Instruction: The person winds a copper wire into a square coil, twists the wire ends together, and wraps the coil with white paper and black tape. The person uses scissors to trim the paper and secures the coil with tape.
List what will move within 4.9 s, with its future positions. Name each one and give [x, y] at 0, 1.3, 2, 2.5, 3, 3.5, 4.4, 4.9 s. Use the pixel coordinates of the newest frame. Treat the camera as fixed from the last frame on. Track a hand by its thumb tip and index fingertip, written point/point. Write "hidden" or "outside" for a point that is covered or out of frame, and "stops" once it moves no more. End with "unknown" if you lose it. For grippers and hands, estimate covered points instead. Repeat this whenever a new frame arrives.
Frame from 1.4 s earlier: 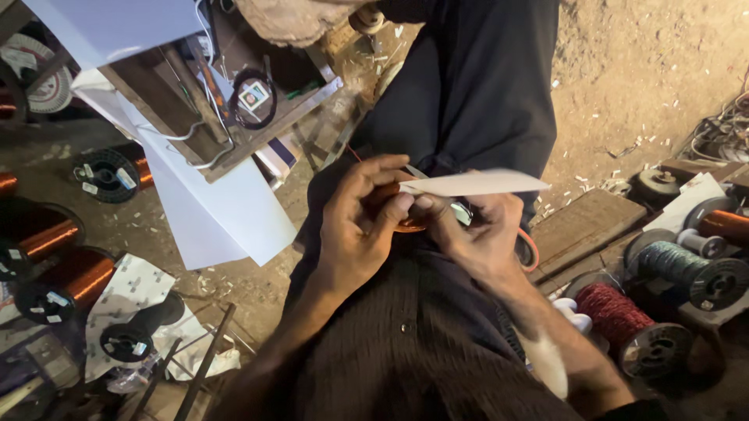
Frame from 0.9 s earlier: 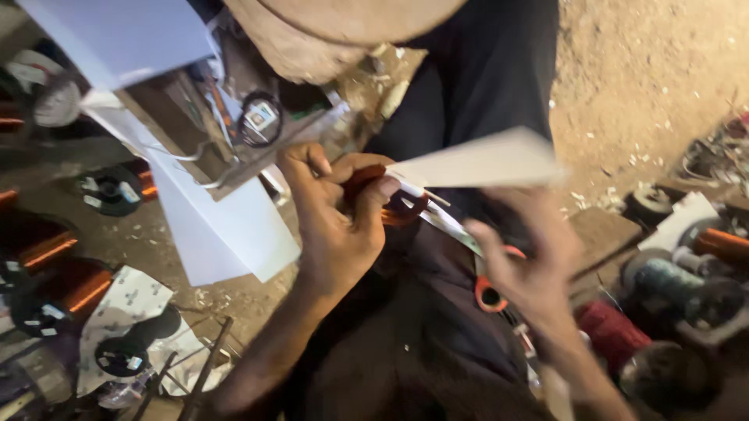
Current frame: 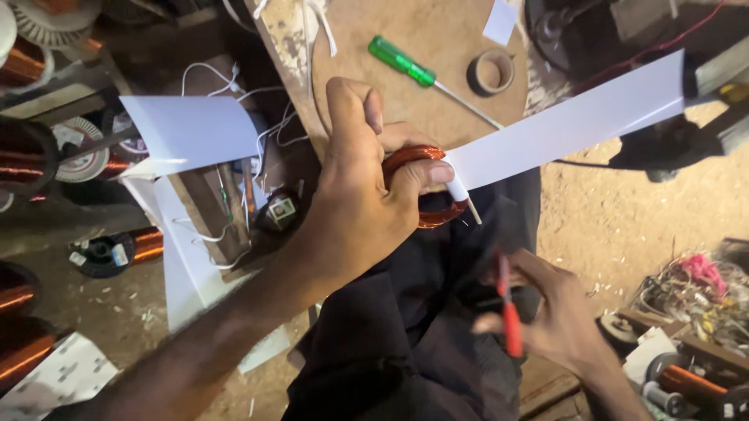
copper wire coil: [421, 187] [389, 153] [426, 239] [445, 248] [438, 241] [441, 241] [463, 238] [566, 257]
white paper strip: [568, 123] [444, 89] stops
red-handled scissors: [506, 292] [466, 62] [467, 86] stops
black tape roll: [490, 72] [490, 72] [490, 72] [490, 72] [490, 72] [490, 72] [613, 149] [628, 329]
left hand: [432, 162]/[381, 121] [394, 130]/[341, 107] [434, 243]/[437, 237] [422, 261]/[418, 249] [428, 260]/[432, 242] [421, 256]/[424, 238] [460, 262]/[461, 245] [562, 290]/[583, 267]
right hand: [480, 323]/[507, 283] [482, 124]/[494, 92] [469, 245]/[460, 226] [462, 257]/[469, 222] [473, 248]/[469, 241] [535, 169]/[527, 153] [571, 178]/[579, 166] [581, 350]/[580, 330]

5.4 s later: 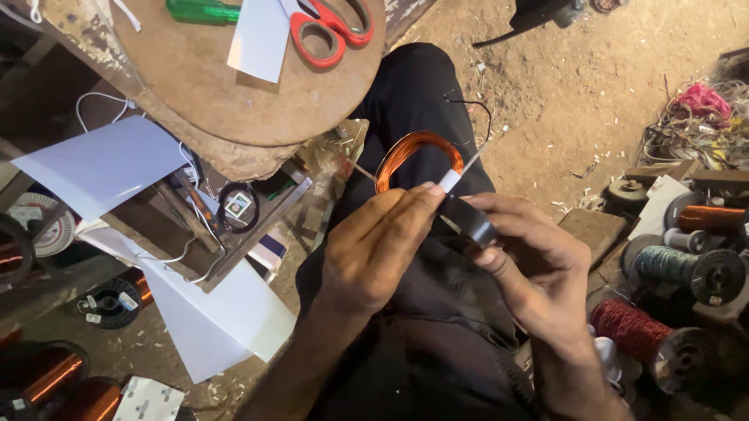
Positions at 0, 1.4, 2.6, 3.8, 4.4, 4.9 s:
copper wire coil: [419, 167] [417, 182] [420, 177] [433, 186] [352, 212] [341, 215]
black tape roll: [467, 220] [448, 217] [449, 210] [456, 215] [411, 231] [406, 229]
left hand: [432, 205]/[432, 183] [429, 209]/[424, 196] [415, 220]/[409, 202] [406, 208]/[410, 195] [337, 220]/[332, 213] [331, 217]/[333, 217]
right hand: [478, 255]/[480, 221] [449, 222]/[438, 188] [430, 220]/[432, 194] [432, 238]/[435, 183] [403, 255]/[409, 235] [392, 243]/[401, 247]

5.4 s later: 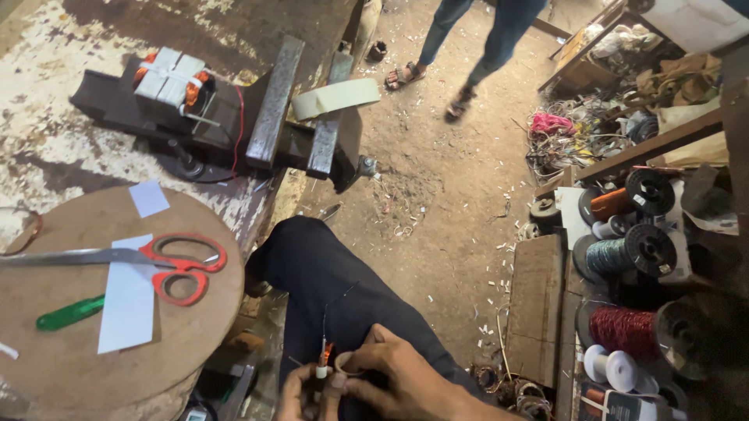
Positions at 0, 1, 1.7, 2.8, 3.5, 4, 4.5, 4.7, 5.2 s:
copper wire coil: [325, 358] [341, 364] [341, 369] [362, 381] [350, 403] [364, 383] [334, 390] [321, 388] [291, 408]
black tape roll: [349, 364] [367, 382] [364, 384] hidden [371, 420] hidden hidden hidden hidden
left hand: [336, 378]/[321, 373] [338, 380]/[329, 370] [353, 390]/[336, 367] [349, 396]/[351, 384] [363, 393]/[341, 370] [356, 389]/[349, 372] [325, 394]/[318, 376] [314, 403]/[310, 384] outside/[251, 396]
right hand: [345, 392]/[339, 370] [356, 391]/[347, 369] [357, 419]/[342, 378] outside/[364, 415] outside/[344, 395] [281, 371]/[253, 326] [209, 252]/[211, 245] [291, 321]/[295, 315] [334, 366]/[317, 351]

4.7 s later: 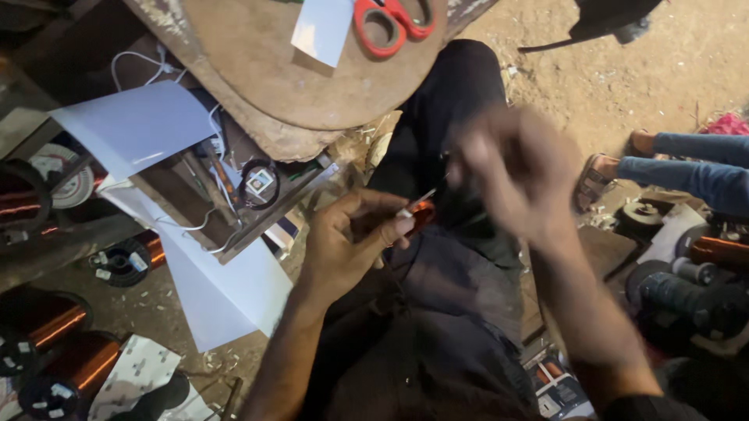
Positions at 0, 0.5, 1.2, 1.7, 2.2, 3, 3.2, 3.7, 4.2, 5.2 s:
copper wire coil: [414, 218] [430, 211] [441, 225] [464, 245] [449, 189] [434, 224] [434, 225] [453, 224] [454, 255] [406, 289]
left hand: [403, 225]/[403, 208] [400, 247]/[413, 171] [382, 241]/[382, 201] [429, 278]/[399, 235] [416, 247]/[387, 207] [386, 205]/[384, 195] [386, 209]/[386, 199] [457, 282]/[446, 230] [449, 267]/[444, 251] [392, 298]/[397, 285]
right hand: [474, 133]/[473, 132] [482, 205]/[461, 181] [484, 242]/[498, 203] [496, 240]/[500, 195] [451, 269]/[447, 207] [463, 257]/[464, 222] [470, 250]/[452, 232] [505, 241]/[479, 237] [477, 257]/[471, 250] [425, 305]/[417, 289]

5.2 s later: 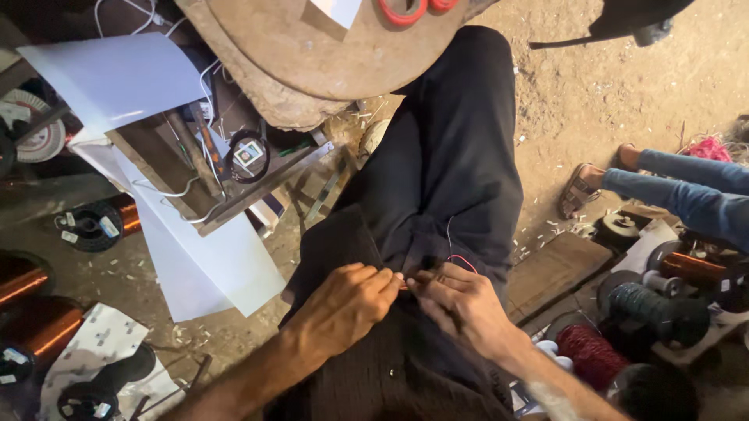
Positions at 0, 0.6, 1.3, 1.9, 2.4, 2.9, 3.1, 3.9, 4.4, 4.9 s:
copper wire coil: [405, 284] [409, 292] [445, 297] [431, 293] [437, 300] [449, 305] [434, 301] [445, 303] [442, 302] [441, 328]
white paper strip: [338, 11] [338, 11] [419, 280] [415, 260] [420, 261] [424, 260] [424, 261] [425, 261] [438, 271] [411, 319]
left hand: [389, 292]/[396, 280] [397, 297]/[398, 283] [411, 299]/[413, 280] [410, 297]/[414, 281] [419, 300]/[421, 288] [420, 297]/[418, 288] [420, 296]/[420, 281] [429, 300]/[425, 289] [429, 304]/[428, 293] [408, 325]/[398, 282]
right hand: [422, 303]/[415, 286] [401, 163]/[394, 127] [435, 271]/[434, 264] [428, 313]/[436, 255] [430, 303]/[454, 280] [432, 314]/[446, 291] [430, 315]/[440, 297] [434, 312]/[444, 293] [439, 309]/[444, 299] [443, 337]/[448, 323]

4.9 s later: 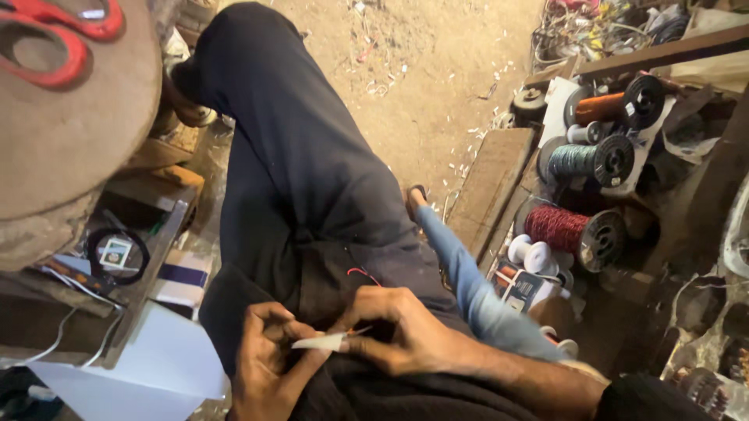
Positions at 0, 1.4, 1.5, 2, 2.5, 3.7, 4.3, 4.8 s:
white paper strip: [320, 343] [333, 343] [333, 344] [339, 338] [337, 354] [339, 371] [351, 384] [353, 383]
left hand: [325, 347]/[296, 312] [312, 338]/[312, 335] [311, 339]/[314, 336] [321, 347]/[311, 316] [329, 351]/[323, 344] [314, 347]/[316, 334] [317, 360]/[322, 345] [305, 365]/[323, 348]
right hand: [343, 349]/[341, 333] [341, 320]/[345, 318] [341, 323]/[344, 312] [352, 331]/[338, 330] [347, 346]/[339, 341] [357, 328]/[332, 330] [369, 362]/[341, 353] [351, 361]/[338, 353]

